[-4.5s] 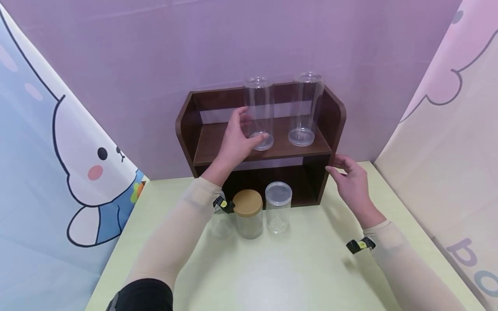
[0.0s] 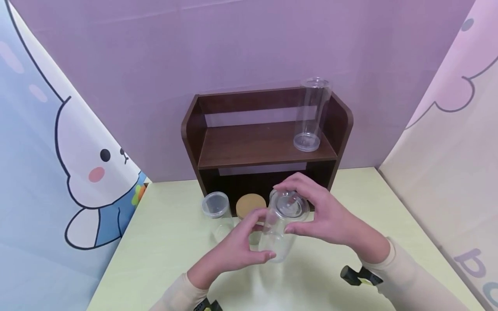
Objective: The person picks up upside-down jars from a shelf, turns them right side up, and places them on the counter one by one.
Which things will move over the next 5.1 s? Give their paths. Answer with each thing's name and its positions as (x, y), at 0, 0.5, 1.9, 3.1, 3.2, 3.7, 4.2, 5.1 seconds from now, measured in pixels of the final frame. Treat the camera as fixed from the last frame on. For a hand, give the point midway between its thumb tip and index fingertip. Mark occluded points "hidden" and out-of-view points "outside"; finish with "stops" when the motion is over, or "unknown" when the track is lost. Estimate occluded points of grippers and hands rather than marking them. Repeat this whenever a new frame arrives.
tall clear plastic jar with clear lid: (282, 225) (284, 222) (270, 208) (260, 216) (259, 216) (257, 219) (257, 221) (259, 227)
left hand: (274, 233) (273, 236) (245, 214) (236, 202) (236, 200) (239, 199) (243, 200) (257, 209)
right hand: (279, 211) (284, 203) (302, 198) (286, 228) (283, 232) (277, 238) (275, 240) (267, 230)

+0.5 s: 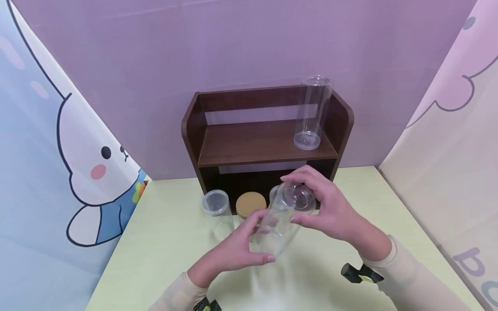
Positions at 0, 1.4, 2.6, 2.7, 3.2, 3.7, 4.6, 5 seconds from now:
tall clear plastic jar with clear lid: (284, 220) (270, 207) (260, 215) (259, 215) (257, 217) (257, 219) (259, 226) (260, 226)
left hand: (273, 234) (245, 212) (236, 200) (236, 199) (239, 197) (243, 198) (257, 208) (258, 207)
right hand: (284, 201) (302, 197) (286, 227) (283, 231) (276, 236) (275, 238) (267, 228) (267, 229)

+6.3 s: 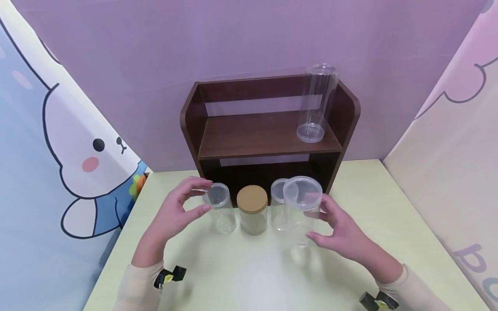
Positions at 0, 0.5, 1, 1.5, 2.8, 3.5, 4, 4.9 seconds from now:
tall clear plastic jar with clear lid: (302, 212) (314, 208) (316, 207) (321, 205) (318, 198) (312, 201) stops
left hand: (209, 195) (193, 181) (192, 166) (194, 162) stops
right hand: (306, 217) (318, 214) (320, 213) (325, 211) (320, 199) (314, 205) stops

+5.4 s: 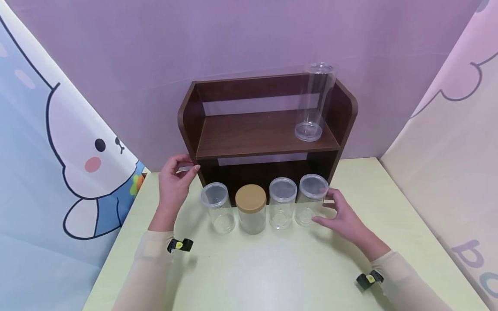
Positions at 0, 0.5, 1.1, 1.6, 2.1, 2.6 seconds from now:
right hand: (316, 205) (325, 201) (339, 185) (328, 163) (315, 131) unknown

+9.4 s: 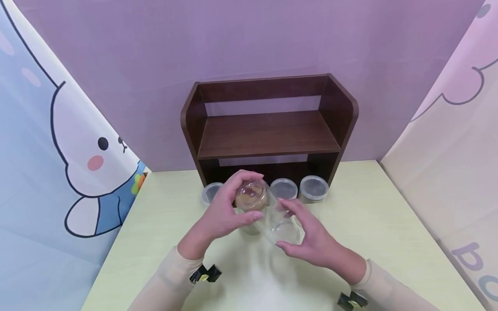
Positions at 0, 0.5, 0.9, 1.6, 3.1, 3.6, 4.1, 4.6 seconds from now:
tall clear plastic jar with clear lid: (268, 213) (274, 214) (275, 215) (269, 197) (275, 199) (280, 202) (280, 203) (282, 206)
left hand: (263, 196) (252, 204) (246, 212) (237, 200) (249, 211) (259, 219) (261, 220) (265, 225)
right hand: (277, 223) (284, 221) (285, 220) (302, 196) (304, 184) (300, 185) (298, 185) (294, 186)

